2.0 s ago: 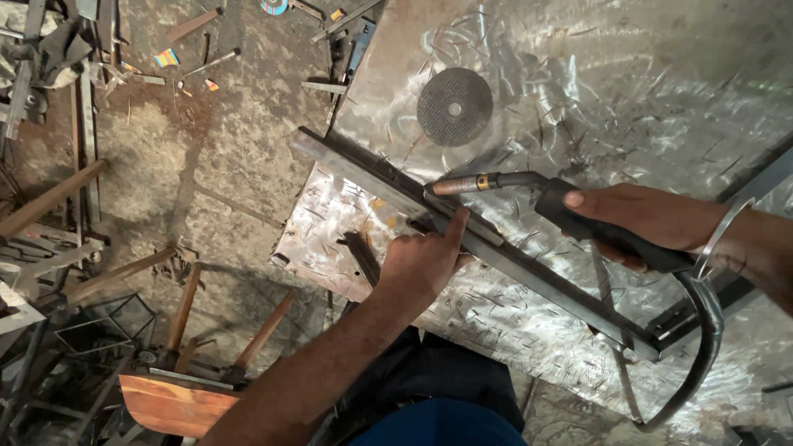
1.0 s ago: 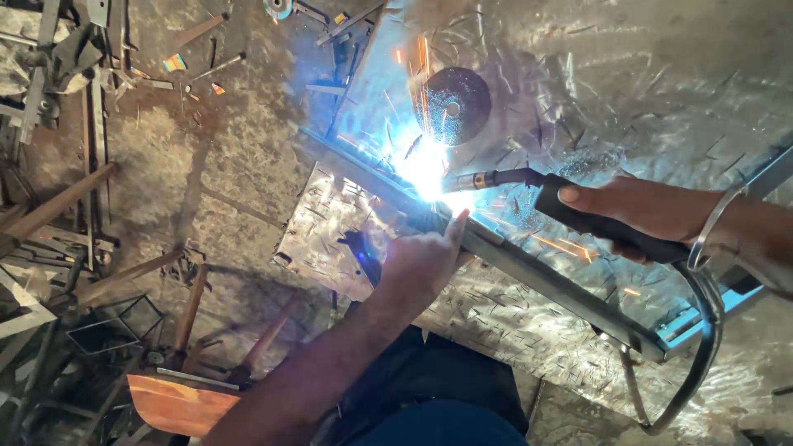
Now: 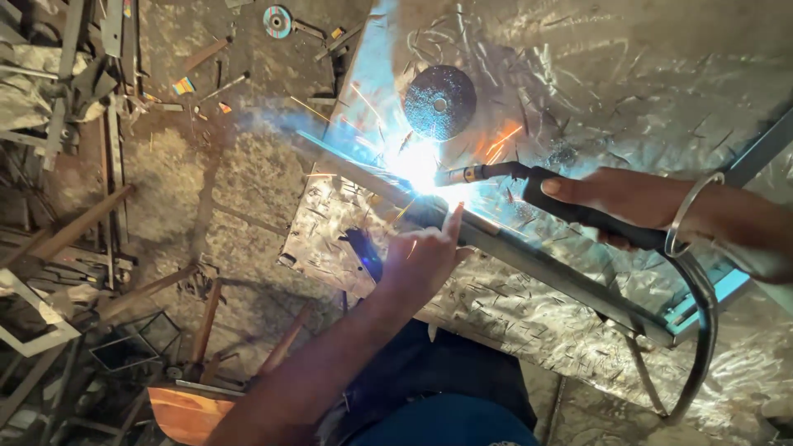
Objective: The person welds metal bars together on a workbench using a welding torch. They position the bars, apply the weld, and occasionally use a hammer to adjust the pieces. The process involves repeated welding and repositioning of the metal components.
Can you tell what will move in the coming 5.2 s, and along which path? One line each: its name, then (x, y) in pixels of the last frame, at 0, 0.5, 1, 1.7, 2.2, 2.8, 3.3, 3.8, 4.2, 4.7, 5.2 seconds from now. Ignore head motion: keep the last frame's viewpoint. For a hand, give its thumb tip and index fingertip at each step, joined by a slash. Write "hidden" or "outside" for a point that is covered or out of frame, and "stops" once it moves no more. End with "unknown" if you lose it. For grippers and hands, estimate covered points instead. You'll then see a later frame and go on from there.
welding torch: (564, 198) (570, 194) (556, 199) (549, 197) (552, 202) (663, 372) (636, 426) (660, 444) outside outside outside
short grey metal angle piece: (365, 251) (365, 251) (365, 251) (365, 251) (365, 251) (365, 251) (365, 251) (365, 251) (365, 251) (365, 251) (319, 209)
left hand: (469, 256)/(459, 201) (466, 260)/(449, 205) (467, 257)/(448, 204) (463, 254)/(442, 198) (462, 253)/(445, 197) (356, 198)/(358, 164) (343, 173)/(355, 156) (343, 171)/(352, 149) (340, 180)/(356, 157) (340, 212)/(310, 199) (314, 204)/(301, 209)
right hand: (545, 182)/(594, 232) (552, 175)/(597, 225) (536, 181)/(576, 229) (529, 180)/(552, 225) (529, 178)/(559, 220) (652, 369)/(638, 358) (643, 413)/(620, 398) (675, 432)/(649, 415) outside/(670, 438) outside (770, 347)/outside

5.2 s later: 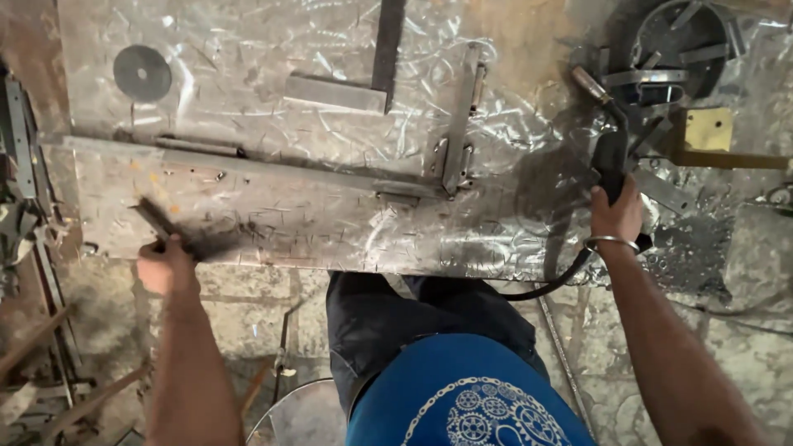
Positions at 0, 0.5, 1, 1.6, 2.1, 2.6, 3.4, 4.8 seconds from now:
welding torch: (608, 167) (626, 164) (558, 183) stops
short grey metal angle piece: (160, 224) (310, 237) (395, 237) (389, 242) (391, 243) (390, 244) (243, 200) (243, 200)
short rusty metal piece with holes: (147, 219) (147, 219) (147, 219) (147, 219) (147, 219) (147, 219) (181, 204) (484, 183)
left hand: (173, 234)/(164, 245) (300, 227)/(321, 224) (385, 259)/(404, 257) (366, 273)/(366, 253) (363, 262)/(375, 244) (355, 262)/(369, 243) (205, 213)/(188, 224) (461, 182)/(453, 182)
right hand: (594, 189)/(629, 173) (607, 185)/(645, 165) (417, 219)/(405, 197) (439, 230)/(431, 208) (444, 215)/(432, 201) (442, 213)/(430, 205) (444, 253)/(441, 239) (488, 191)/(484, 183)

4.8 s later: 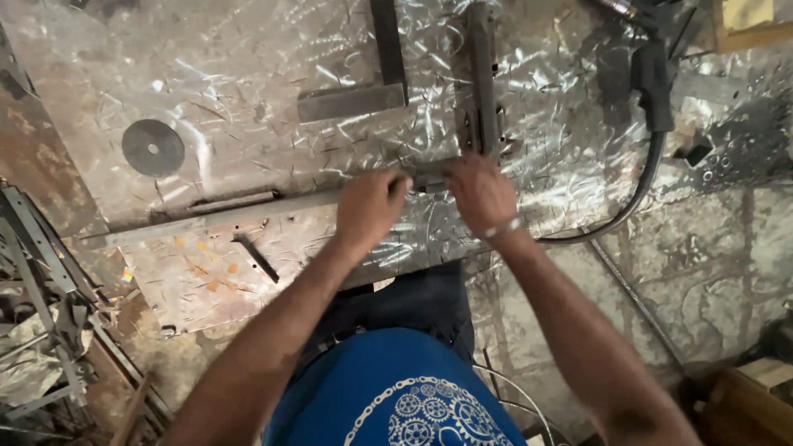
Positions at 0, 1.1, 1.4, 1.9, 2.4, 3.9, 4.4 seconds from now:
welding torch: (653, 81) (653, 81) (653, 81) (610, 69) hidden (451, 68) (455, 74)
short rusty metal piece with holes: (428, 181) (422, 154) (405, 161) (388, 159) (389, 156) (396, 158) (399, 161)
left hand: (411, 184)/(406, 184) (409, 156)/(405, 159) (388, 162)/(386, 163) (381, 172)/(376, 154) (388, 179)/(377, 154) (387, 181)/(378, 164) (388, 185)/(378, 167)
right hand: (447, 179)/(442, 172) (631, 152)/(646, 138) (630, 118)/(651, 101) (628, 61)/(609, 73) unknown

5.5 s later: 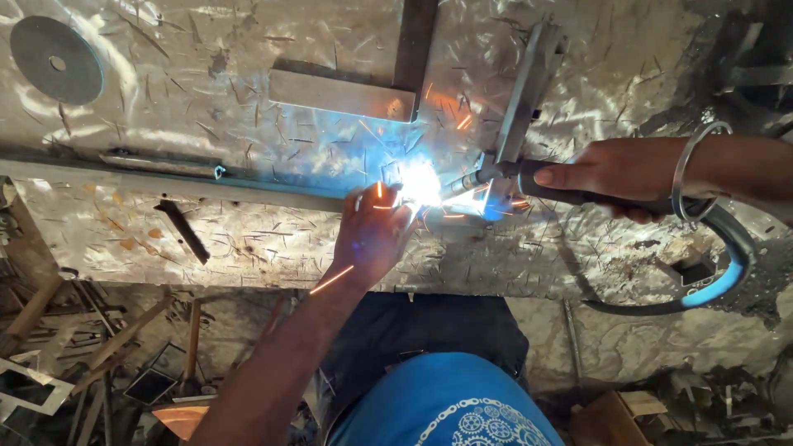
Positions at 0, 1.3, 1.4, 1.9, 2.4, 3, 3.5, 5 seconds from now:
welding torch: (564, 182) (540, 163) (541, 162) (531, 171) (533, 167) (542, 165) (541, 161) (674, 214)
short rusty metal piece with holes: (440, 203) (426, 193) (426, 194) (430, 191) (430, 190) (434, 192) (431, 189) (422, 166)
left hand: (418, 225)/(408, 210) (415, 222)/(413, 194) (410, 222)/(406, 192) (404, 212)/(393, 186) (400, 211)/(392, 187) (399, 212)/(388, 190) (398, 210)/(386, 192) (392, 177)/(383, 169)
right hand: (536, 178)/(593, 209) (518, 151)/(588, 187) (523, 153)/(597, 191) (513, 157)/(595, 199) (512, 154)/(591, 191) (518, 152)/(590, 188) (517, 145)/(586, 184) (697, 180)/(641, 186)

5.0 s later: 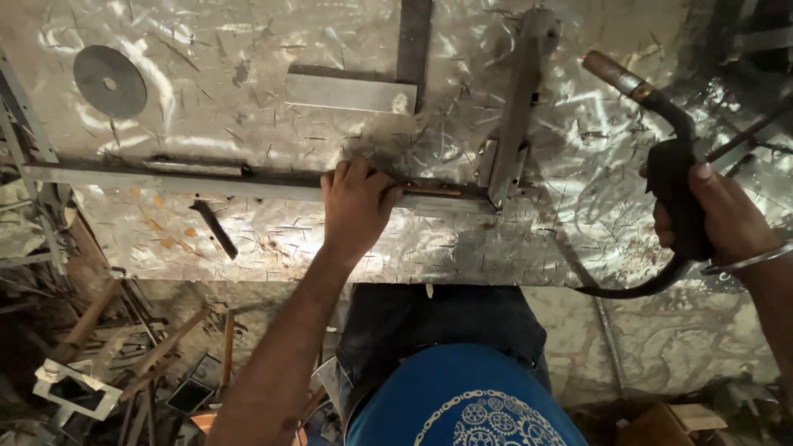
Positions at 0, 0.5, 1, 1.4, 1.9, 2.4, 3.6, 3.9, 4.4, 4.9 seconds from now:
welding torch: (677, 192) (689, 200) (682, 207) (685, 218) (672, 213) stops
short grey metal angle piece: (216, 228) (216, 228) (216, 228) (216, 228) (216, 228) (216, 228) (229, 184) (222, 188) (358, 236) (374, 216)
left hand: (400, 190)/(391, 185) (396, 183)/(387, 182) (397, 192)/(389, 178) (385, 208)/(384, 183) (392, 208)/(389, 183) (393, 206)/(391, 181) (213, 187)/(193, 181) (188, 196)/(198, 183) (348, 252)/(354, 220) (366, 205)/(375, 199)
right hand: (700, 160)/(650, 178) (723, 165)/(664, 181) (704, 180)/(664, 194) (671, 230)/(689, 224) (538, 315)/(573, 311) (506, 328)/(533, 324) (532, 277)/(559, 265) (516, 278)/(536, 271) (370, 320)/(386, 296) (418, 325)/(428, 295)

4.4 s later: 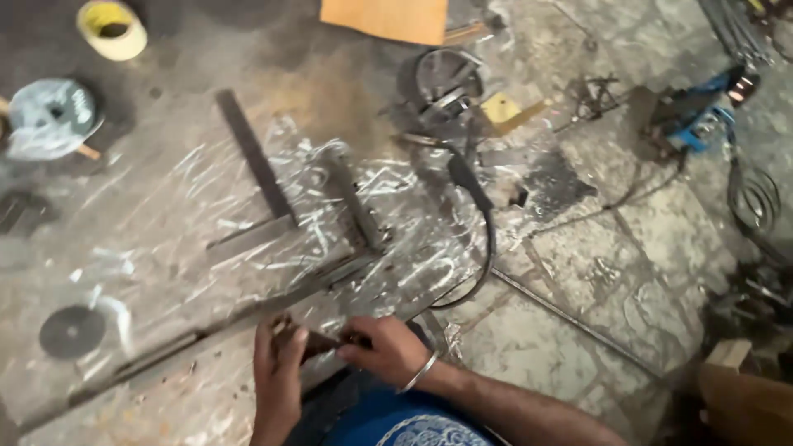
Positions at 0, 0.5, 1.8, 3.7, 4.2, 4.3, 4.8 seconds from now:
short grey metal angle piece: (318, 341) (343, 317) (481, 170) (468, 156) stops
wooden-handled hammer: (468, 32) (468, 32) (468, 32) (468, 32) outside outside outside
left hand: (300, 334)/(291, 316) (300, 310)/(306, 306) (319, 416)/(299, 406) unknown
right hand: (343, 355)/(345, 337) (381, 335)/(369, 313) (479, 150)/(479, 148) (459, 59)/(460, 60) outside outside outside

